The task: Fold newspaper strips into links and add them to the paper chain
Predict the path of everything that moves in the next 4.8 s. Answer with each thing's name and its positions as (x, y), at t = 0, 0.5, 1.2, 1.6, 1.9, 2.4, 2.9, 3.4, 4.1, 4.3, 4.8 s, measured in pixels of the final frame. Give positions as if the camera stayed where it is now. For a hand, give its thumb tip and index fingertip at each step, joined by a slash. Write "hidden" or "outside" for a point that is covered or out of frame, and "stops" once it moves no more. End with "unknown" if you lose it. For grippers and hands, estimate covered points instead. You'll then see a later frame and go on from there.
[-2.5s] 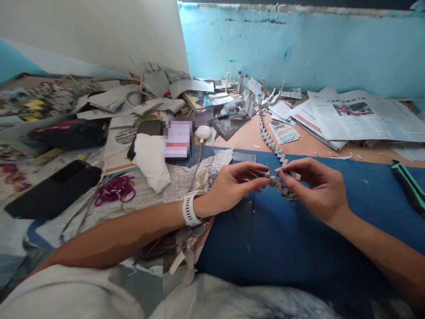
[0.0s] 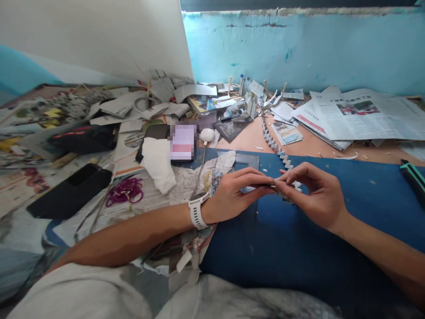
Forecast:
small folded paper link: (274, 184) (272, 180) (274, 182) (272, 183) (272, 182) (271, 179) stops
left hand: (269, 193)/(276, 182) (270, 189)/(270, 176) (271, 186)/(268, 181) (273, 186)/(269, 184) (273, 185)/(270, 185) (273, 184)/(269, 184) (273, 182)/(268, 183) (274, 184)/(269, 184) (272, 188)/(271, 182) (272, 188)/(274, 180) (271, 186)/(274, 173)
right hand: (279, 185)/(288, 185) (278, 181)/(284, 179) (280, 189)/(273, 184) (278, 189)/(275, 187) (280, 187)/(276, 187) (279, 185)/(275, 182) (278, 186)/(272, 182) (280, 186)/(274, 186) (280, 183)/(277, 183) (281, 183)/(278, 182) (279, 181)/(276, 177)

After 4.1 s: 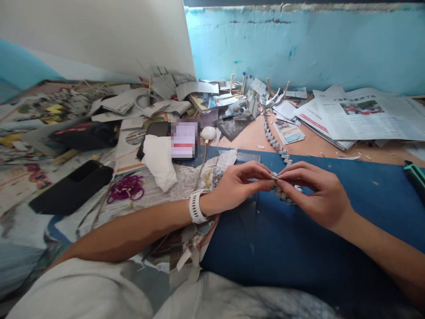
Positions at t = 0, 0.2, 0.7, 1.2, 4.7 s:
left hand: (274, 188)/(273, 181) (273, 187)/(276, 179) (272, 186)/(276, 172) (274, 188)/(278, 176) (271, 182)/(271, 179)

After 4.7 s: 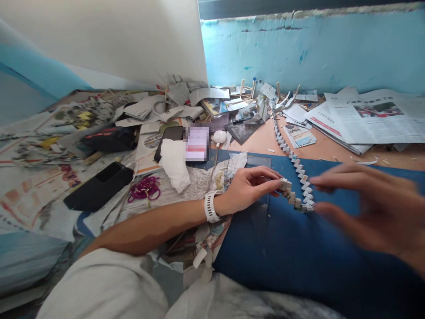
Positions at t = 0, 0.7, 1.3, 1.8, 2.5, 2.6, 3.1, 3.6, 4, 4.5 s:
zigzag paper chain: (296, 162) (295, 159) (296, 160) (297, 160) (296, 159) (295, 158) (297, 142) (281, 149) (281, 148) (284, 152)
left hand: (284, 186)/(283, 183) (284, 188)/(285, 188) (281, 180)/(279, 181) (283, 195)/(287, 183) (283, 188)/(278, 183) (281, 180)/(274, 176) (266, 156)/(259, 159) (281, 187)/(283, 188) (279, 183)/(284, 181) (280, 193)/(287, 190)

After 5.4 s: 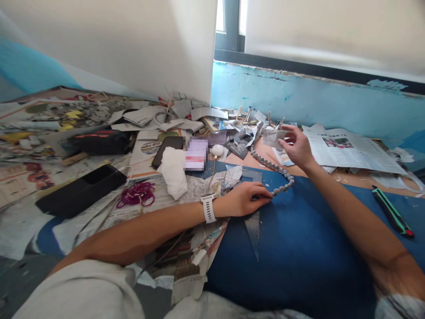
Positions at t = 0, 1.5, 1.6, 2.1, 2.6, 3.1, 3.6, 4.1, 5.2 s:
newspaper strip: (274, 138) (276, 186) (275, 186) (275, 188) (275, 188) (276, 197) (277, 185) (279, 187) (279, 190)
left hand: (272, 203)/(276, 201) (271, 186)/(269, 178) (272, 187)/(269, 179) (271, 188)/(268, 182) (270, 186)/(268, 183) (273, 197)/(274, 195) (269, 182)/(266, 178) (272, 194)/(272, 187) (273, 194)/(273, 189)
right hand: (278, 140)/(281, 128) (288, 190)/(285, 181) (286, 192)/(283, 184) (284, 193)/(283, 183) (284, 191)/(283, 184) (281, 199)/(276, 195) (287, 199)/(284, 186) (287, 195)/(286, 192) (284, 195)/(286, 189)

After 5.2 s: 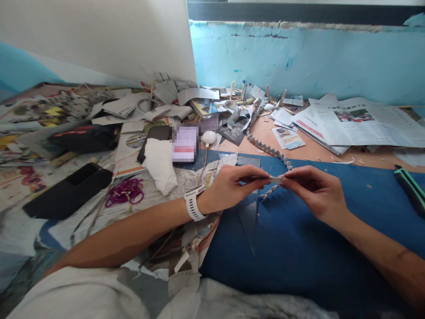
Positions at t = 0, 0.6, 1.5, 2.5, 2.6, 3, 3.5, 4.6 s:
left hand: (268, 185)/(270, 179) (272, 183)/(272, 176) (271, 183)/(274, 177) (273, 188)/(276, 181) (274, 188)/(276, 180) (272, 188)/(273, 183) (270, 183)/(270, 178) (274, 192)/(276, 188)
right hand: (283, 184)/(286, 177) (286, 190)/(281, 183) (290, 184)/(288, 182) (281, 190)/(280, 184) (281, 189)/(281, 183) (280, 185)/(282, 176) (284, 181)/(284, 172) (292, 176)/(295, 166)

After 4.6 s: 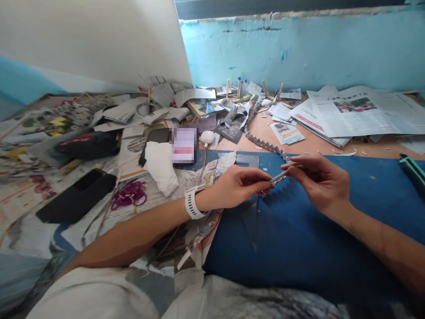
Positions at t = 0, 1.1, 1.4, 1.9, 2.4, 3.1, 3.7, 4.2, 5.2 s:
newspaper strip: (279, 177) (275, 180) (275, 182) (272, 177) (277, 180) (276, 181) (275, 185) stops
left hand: (272, 188)/(275, 184) (271, 193)/(278, 185) (270, 191)/(279, 183) (270, 189)/(275, 186) (273, 193)/(277, 188) (275, 196)/(276, 192) (279, 199)/(276, 189) (276, 194)/(263, 202) (274, 196)/(262, 200)
right hand: (290, 171)/(292, 161) (281, 186)/(277, 180) (280, 187)/(276, 180) (279, 190)/(274, 185) (277, 192)/(273, 184) (279, 187)/(281, 180) (280, 186)/(285, 178) (279, 187)/(285, 181) (278, 188)/(277, 183)

